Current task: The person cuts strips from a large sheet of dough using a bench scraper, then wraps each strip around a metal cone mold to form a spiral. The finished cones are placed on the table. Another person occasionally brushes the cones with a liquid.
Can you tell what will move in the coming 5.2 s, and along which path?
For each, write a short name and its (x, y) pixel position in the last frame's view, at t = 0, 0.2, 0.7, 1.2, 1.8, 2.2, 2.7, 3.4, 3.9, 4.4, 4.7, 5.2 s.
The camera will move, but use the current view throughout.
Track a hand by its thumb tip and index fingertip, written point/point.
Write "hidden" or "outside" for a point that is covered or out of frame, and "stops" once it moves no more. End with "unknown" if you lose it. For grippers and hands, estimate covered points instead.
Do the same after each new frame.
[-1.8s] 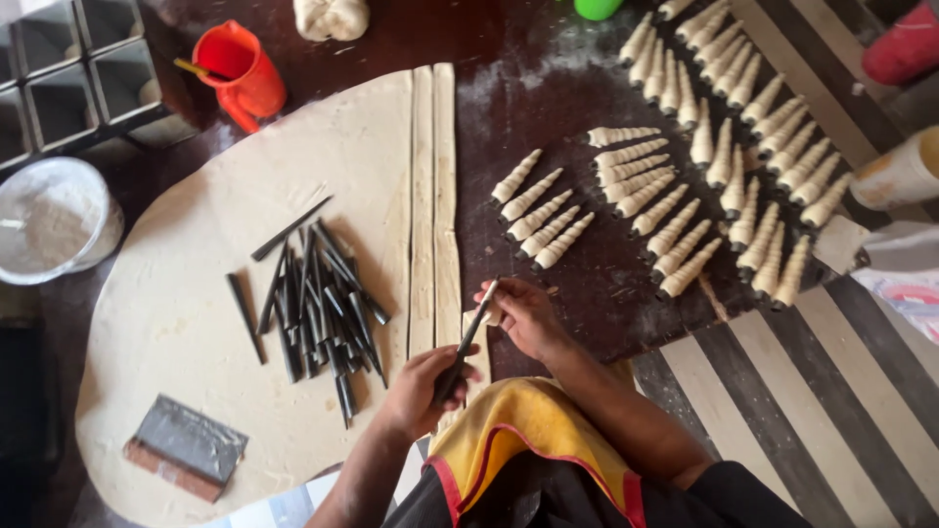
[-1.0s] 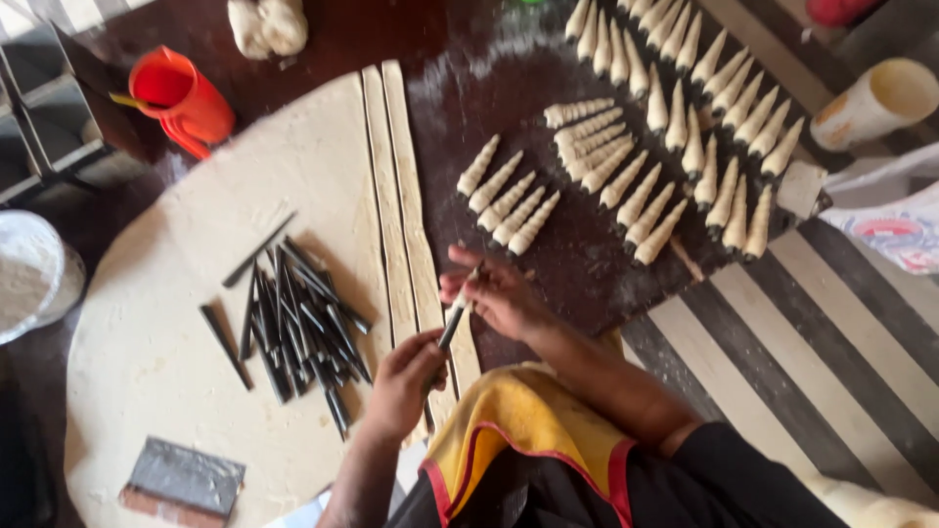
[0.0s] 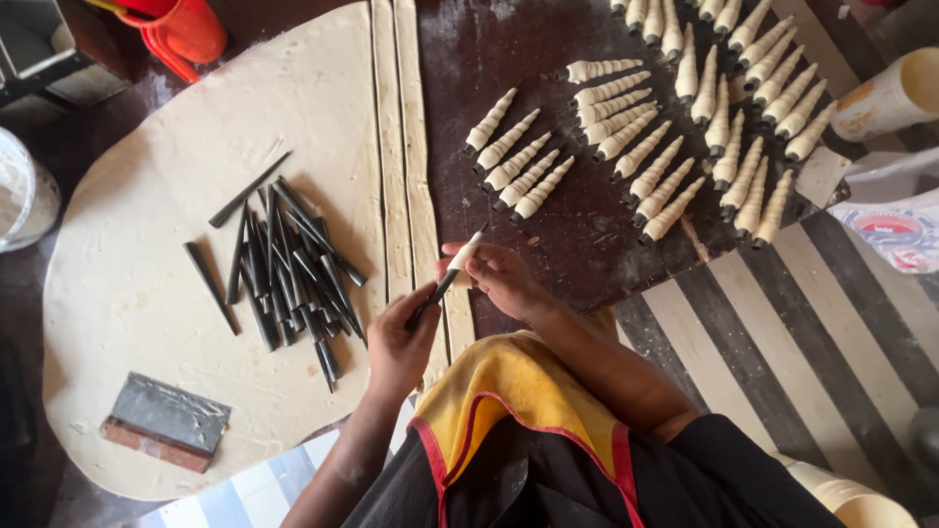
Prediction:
black metal cone mold: (443, 285) (451, 298) (453, 282) (448, 279) (460, 275) (457, 275) (460, 271) (467, 265) (471, 266) (471, 264) (474, 267) (460, 260)
strip of dough: (461, 261) (466, 263) (472, 257) (476, 264) (482, 263) (475, 266) (474, 264) (474, 258) (477, 263) (476, 258) (479, 262) (466, 251)
left hand: (434, 308)/(440, 292) (431, 311)/(449, 306) (425, 304)/(427, 299) (405, 292)/(409, 287) (414, 294)/(420, 290) (413, 294)/(420, 292) (415, 289)/(424, 291) (421, 290)/(423, 290) (421, 292)/(426, 292) (424, 293)/(428, 293) (427, 294)/(428, 292) (420, 290)/(434, 293)
right hand: (468, 262)/(450, 253) (473, 262)/(454, 253) (475, 262)/(459, 250) (469, 276)/(453, 260) (470, 272)/(459, 257) (464, 280)/(452, 261) (460, 277)/(449, 265) (462, 278)/(454, 265) (459, 286)/(451, 272) (461, 288)/(452, 271) (462, 290)/(450, 269) (461, 284)/(456, 277)

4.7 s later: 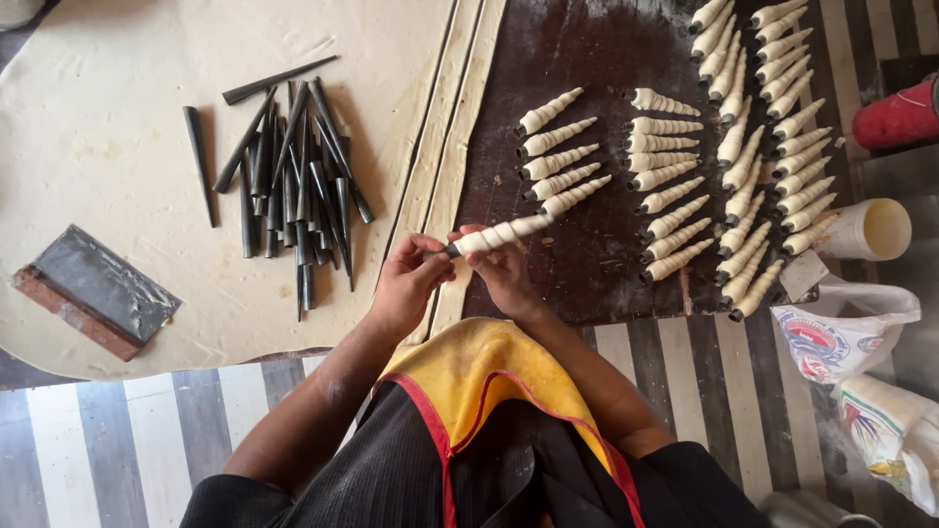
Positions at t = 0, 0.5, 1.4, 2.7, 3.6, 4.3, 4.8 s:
black metal cone mold: (491, 238) (479, 226) (478, 224) (507, 244) (502, 244) (496, 231) (492, 227)
strip of dough: (499, 235) (488, 220) (488, 214) (511, 244) (506, 243) (496, 231) (492, 227)
right hand: (472, 256)/(465, 232) (471, 250)/(466, 241) (485, 228)/(487, 223) (477, 261)/(473, 238) (466, 261)/(459, 241) (462, 259)/(455, 237) (458, 260)/(448, 246)

